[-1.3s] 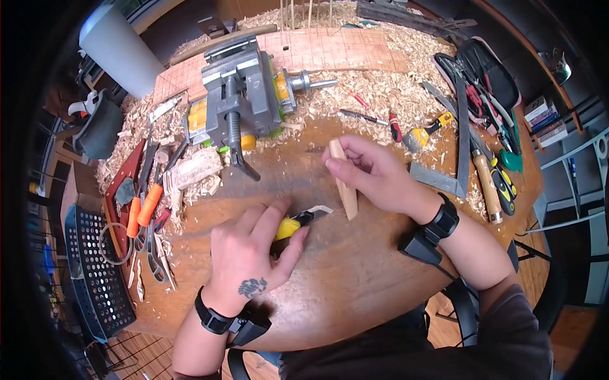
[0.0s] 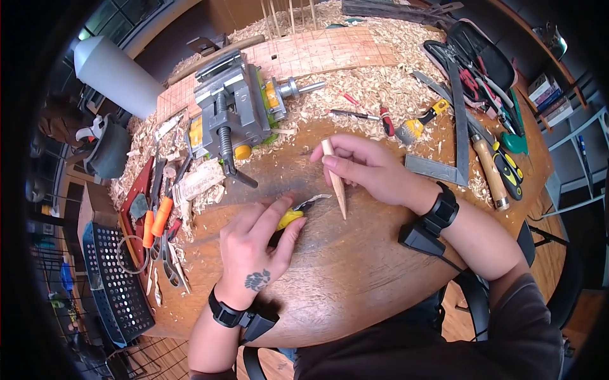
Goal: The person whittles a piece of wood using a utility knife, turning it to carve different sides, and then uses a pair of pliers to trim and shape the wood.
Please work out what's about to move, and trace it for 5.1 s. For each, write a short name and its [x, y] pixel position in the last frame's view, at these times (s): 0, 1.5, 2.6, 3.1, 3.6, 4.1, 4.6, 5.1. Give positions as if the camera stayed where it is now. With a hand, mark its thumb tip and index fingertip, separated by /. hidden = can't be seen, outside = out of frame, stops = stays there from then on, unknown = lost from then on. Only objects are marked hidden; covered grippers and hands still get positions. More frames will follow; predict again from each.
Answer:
yellow and black utility knife: [290, 218] [292, 209] [299, 223] [297, 217] [299, 223] [295, 217] [300, 225] [296, 217]
left hand: [298, 222]/[289, 199] [311, 219]/[318, 192] [312, 229]/[324, 208] [308, 226]/[322, 202] [312, 231]/[324, 211] [307, 225]/[317, 199] [310, 234]/[322, 210] [309, 223]/[317, 198]
right hand: [325, 160]/[310, 161] [317, 172]/[324, 177] [324, 173]/[319, 169] [323, 172]/[318, 169] [324, 171]/[317, 168] [318, 172]/[321, 173] [320, 173]/[318, 168] [319, 172]/[317, 165]

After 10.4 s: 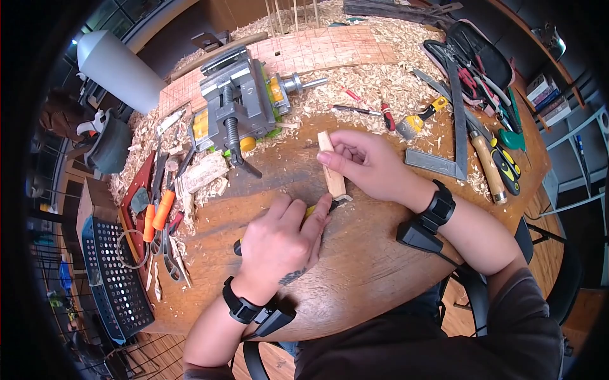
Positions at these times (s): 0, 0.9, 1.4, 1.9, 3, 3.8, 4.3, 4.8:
yellow and black utility knife: [309, 211] [300, 208] [299, 210] [302, 211] [306, 211] [297, 200] [270, 188] [279, 190]
small tapered piece of wood: [332, 170] [332, 169] [333, 168] [333, 168] [345, 163] [345, 146] [347, 149] [383, 218]
left hand: [319, 220]/[328, 196] [311, 215]/[318, 192] [311, 217]/[318, 194] [313, 219]/[322, 194] [317, 219]/[322, 195] [305, 204]/[296, 191] [276, 186]/[267, 177] [282, 193]/[275, 183]
right hand: [318, 161]/[325, 161] [321, 158]/[326, 160] [321, 156]/[330, 160] [321, 156]/[324, 158] [339, 162]/[339, 154] [352, 154]/[356, 148] [352, 159]/[349, 148] [388, 215]/[373, 205]

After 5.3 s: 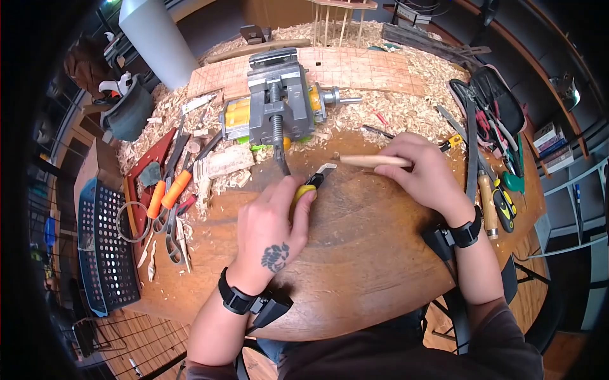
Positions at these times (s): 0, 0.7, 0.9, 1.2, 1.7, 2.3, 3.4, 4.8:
yellow and black utility knife: [304, 191] [303, 199] [306, 206] [311, 207] [307, 202] [311, 204] [325, 214] [324, 217]
small tapered piece of wood: [374, 161] [364, 173] [362, 180] [386, 200] [373, 188] [362, 181] [354, 194] [363, 198]
left hand: [308, 194]/[300, 184] [310, 202]/[304, 186] [314, 209]/[308, 190] [325, 210]/[312, 194] [322, 203]/[306, 189] [326, 203]/[308, 194] [338, 218]/[321, 204] [335, 221]/[321, 204]
right hand: [380, 179]/[383, 169] [362, 176]/[347, 179] [363, 175]/[354, 192] [390, 170]/[378, 220] [388, 170]/[357, 205] [363, 175]/[354, 197] [344, 209]/[342, 197] [341, 211]/[349, 201]

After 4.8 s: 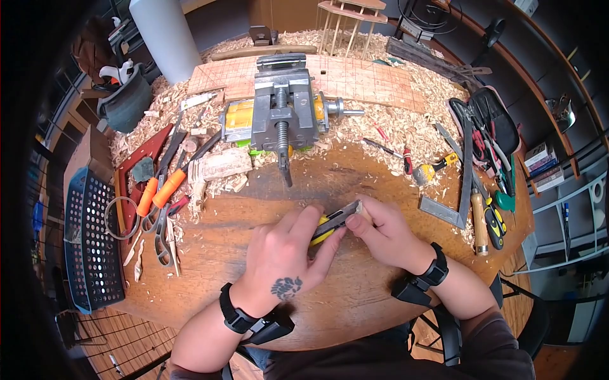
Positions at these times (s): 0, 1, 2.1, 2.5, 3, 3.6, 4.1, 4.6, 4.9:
small tapered piece of wood: [363, 212] [361, 211] [367, 214] [360, 208] [360, 208] [362, 210] [345, 208] [359, 210] [349, 206]

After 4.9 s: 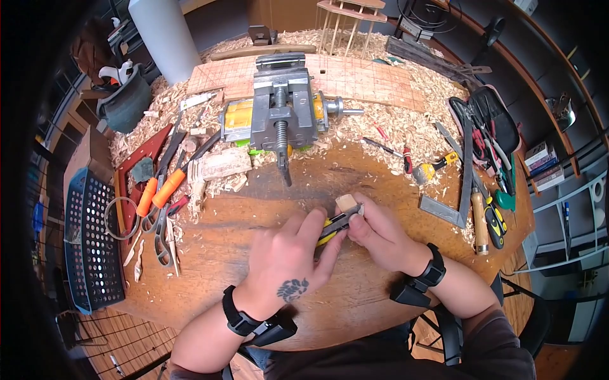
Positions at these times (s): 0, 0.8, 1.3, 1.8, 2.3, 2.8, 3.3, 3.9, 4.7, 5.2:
small tapered piece of wood: [348, 205] [344, 206] [342, 207] [341, 207] [342, 206] [342, 205] [352, 202] [360, 210] [361, 209] [356, 208]
right hand: [345, 220]/[337, 210] [344, 217]/[336, 217] [343, 219]/[340, 220] [343, 219]/[336, 217] [341, 218]/[343, 223] [338, 218]/[348, 222] [343, 215]/[341, 219] [342, 220]/[339, 214] [342, 219]/[339, 226] [343, 221]/[333, 220]

